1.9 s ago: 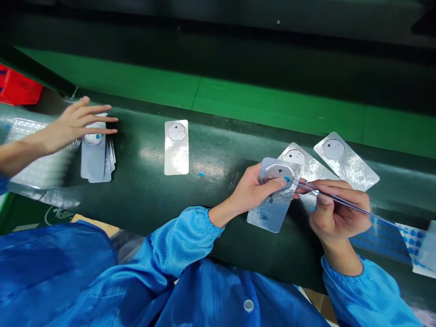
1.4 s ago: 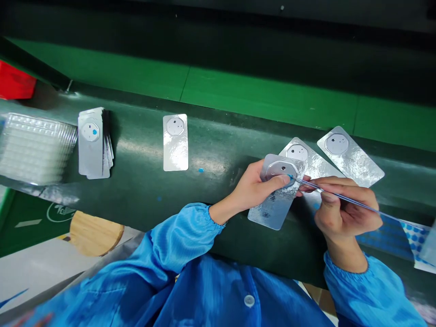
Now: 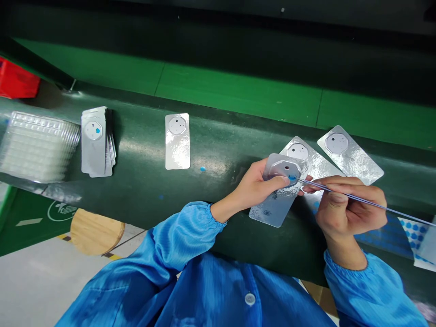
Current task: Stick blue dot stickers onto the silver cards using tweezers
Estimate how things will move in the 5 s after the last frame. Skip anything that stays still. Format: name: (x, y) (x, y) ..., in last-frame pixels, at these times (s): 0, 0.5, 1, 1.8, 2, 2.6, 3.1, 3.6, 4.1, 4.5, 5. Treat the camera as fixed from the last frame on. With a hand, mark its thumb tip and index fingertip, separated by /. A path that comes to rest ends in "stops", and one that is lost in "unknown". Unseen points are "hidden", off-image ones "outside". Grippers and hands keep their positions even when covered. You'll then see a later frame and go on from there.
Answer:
purple tweezers: (358, 198) (366, 199) (352, 210) (375, 194) (375, 192) (356, 188) (398, 184) (337, 163) (326, 180) (361, 190) (358, 193)
silver card: (277, 191) (277, 189) (276, 190) (170, 138) (175, 138) stops
silver card: (314, 165) (314, 165) (314, 165) (314, 165) (314, 165) (314, 165) (314, 165) (311, 171) (275, 178) (280, 189) (282, 187)
left hand: (300, 182)/(283, 180) (295, 183)/(289, 170) (291, 181)/(286, 171) (176, 120)/(163, 104) (178, 128)/(152, 110) (230, 140)/(228, 130) (243, 228)/(238, 230) (165, 234)/(167, 236) (289, 172)/(295, 155) (306, 190)/(307, 162) (307, 186)/(309, 161)
right hand: (328, 191)/(324, 187) (335, 193)/(333, 185) (315, 196)/(317, 195) (347, 185)/(340, 186) (345, 180)/(347, 180) (335, 185)/(324, 187) (374, 177)/(353, 178) (310, 176)/(324, 177) (307, 184)/(296, 184) (343, 189)/(333, 187) (336, 192)/(330, 196)

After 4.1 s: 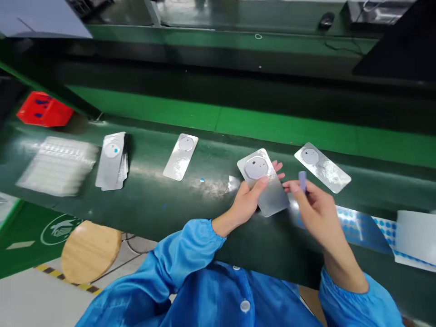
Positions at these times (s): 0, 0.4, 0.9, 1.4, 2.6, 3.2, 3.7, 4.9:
purple tweezers: (302, 182) (336, 192) (335, 195) (346, 187) (326, 174) (303, 176) (306, 180) (340, 171)
silver card: (263, 183) (270, 193) (271, 192) (273, 194) (274, 195) (274, 190) (275, 193) (265, 101)
silver card: (323, 167) (323, 167) (323, 167) (323, 167) (323, 167) (323, 167) (323, 167) (314, 173)
blue dot sticker: hidden hidden (305, 205) (306, 196) (287, 186) (281, 178) (281, 180) hidden
left hand: (271, 176)/(278, 164) (289, 191)/(290, 171) (289, 188)/(291, 170) (291, 194)/(293, 173) (296, 195)/(298, 181) (285, 186)/(285, 165) (287, 188)/(287, 169) (274, 80)/(258, 51)
right hand: (288, 185)/(282, 188) (320, 191)/(315, 192) (317, 195)/(314, 201) (331, 185)/(324, 194) (301, 175)/(301, 182) (279, 180)/(280, 183) (282, 182)/(282, 186) (324, 170)/(324, 177)

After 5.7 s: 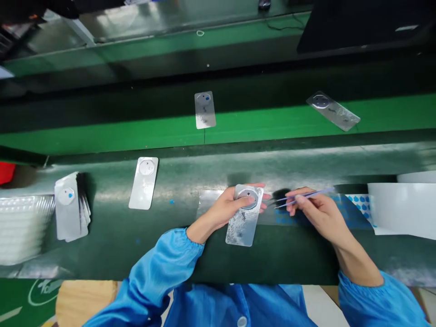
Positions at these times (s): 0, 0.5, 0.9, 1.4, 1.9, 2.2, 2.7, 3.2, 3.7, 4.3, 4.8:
purple tweezers: (297, 197) (305, 198) (306, 198) (309, 198) (357, 191) (338, 196) (338, 198) (311, 210) (312, 208) (279, 188) (278, 188)
silver card: (245, 215) (243, 208) (242, 208) (242, 210) (238, 235) (256, 244) (227, 241) (229, 248) (232, 244) (233, 223) (233, 222)
blue dot sticker: hidden hidden hidden hidden (317, 226) (295, 218) (257, 205) (265, 217) (267, 215) (248, 207) (247, 207)
left hand: (260, 202)/(261, 188) (259, 196)/(263, 181) (259, 198)/(265, 182) (259, 198)/(266, 183) (276, 219)/(271, 212) (304, 233)/(294, 241) (259, 209)/(257, 214) (266, 218)/(266, 226) (264, 222)/(265, 210) (248, 212)/(253, 195) (249, 215)/(253, 194)
right hand: (294, 196)/(286, 201) (289, 201)/(288, 205) (289, 202)/(289, 206) (293, 200)/(293, 203) (359, 183)/(358, 189) (340, 184)/(323, 195) (331, 195)/(320, 200) (288, 210)/(287, 213) (292, 206)/(291, 211) (263, 190)/(264, 197) (263, 191)/(263, 197)

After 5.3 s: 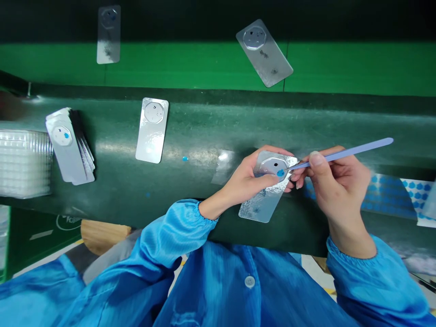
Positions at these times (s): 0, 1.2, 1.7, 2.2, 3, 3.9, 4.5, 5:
purple tweezers: (340, 155) (311, 157) (311, 158) (326, 117) (154, 16) (313, 158) (315, 162) (316, 149)
silver card: (267, 187) (272, 184) (271, 186) (243, 168) (199, 162) (244, 183) stops
silver card: (264, 53) (264, 53) (264, 53) (264, 53) (152, 65) (265, 142) stops
blue dot sticker: (281, 174) (280, 166) (279, 166) (251, 145) (204, 128) (255, 161) (256, 167) (260, 166)
left hand: (291, 181)/(289, 160) (281, 177)/(281, 150) (278, 182)/(277, 152) (256, 149)/(256, 127) (187, 148)/(201, 108) (257, 174)/(259, 147) (260, 175)/(261, 149) (263, 179)/(268, 154)
right hand: (310, 156)/(304, 164) (277, 168)/(282, 159) (286, 169)/(284, 159) (296, 117)/(284, 121) (146, 47)/(167, 54) (279, 159)/(281, 155) (286, 164)/(283, 165) (288, 153)/(286, 160)

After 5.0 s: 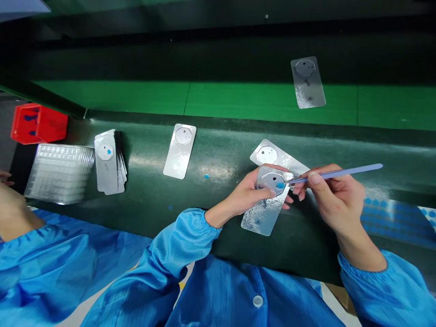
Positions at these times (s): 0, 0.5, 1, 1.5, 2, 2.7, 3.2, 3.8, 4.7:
purple tweezers: (334, 174) (359, 162) (414, 159) (376, 198) (382, 199) (342, 182) (343, 182) (344, 185) (314, 179)
silver card: (266, 201) (266, 200) (263, 196) (278, 211) (278, 210) (279, 208) (278, 207) (279, 205) (278, 200)
blue dot sticker: (280, 185) (298, 167) stops
blue dot sticker: hidden hidden hidden hidden (332, 206) (292, 196) (292, 196) (292, 196) (285, 184)
left hand: (285, 198)/(287, 175) (283, 195)/(287, 174) (278, 190)/(284, 170) (300, 206)/(305, 192) (299, 203)/(300, 190) (294, 208)/(300, 186) (293, 208)/(301, 186) (306, 203)/(301, 188) (289, 196)/(284, 174)
right hand: (308, 176)/(305, 181) (347, 155)/(336, 163) (390, 151)/(376, 155) (352, 196)/(344, 201) (359, 196)/(349, 203) (318, 182)/(312, 190) (317, 182)/(311, 190) (314, 183)/(311, 190) (287, 185)/(288, 183)

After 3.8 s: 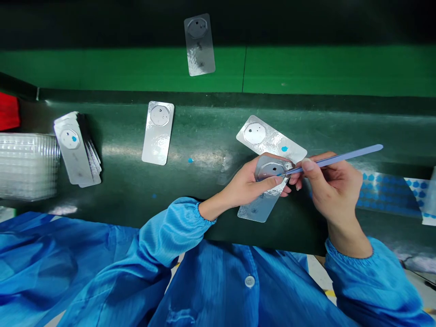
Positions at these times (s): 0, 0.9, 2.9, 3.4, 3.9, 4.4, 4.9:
purple tweezers: (332, 161) (301, 157) (363, 114) (357, 134) (358, 126) (353, 118) (351, 110)
silver card: (264, 187) (264, 182) (297, 15) stops
blue dot sticker: (279, 176) (271, 164) hidden outside stops
left hand: (292, 183)/(288, 167) (275, 176)/(270, 154) unknown
right hand: (301, 160)/(298, 169) (273, 165)/(275, 163) (363, 112)/(343, 115) (354, 132)/(335, 132) (361, 119)/(335, 126) (351, 116)/(335, 121) (345, 114)/(339, 117)

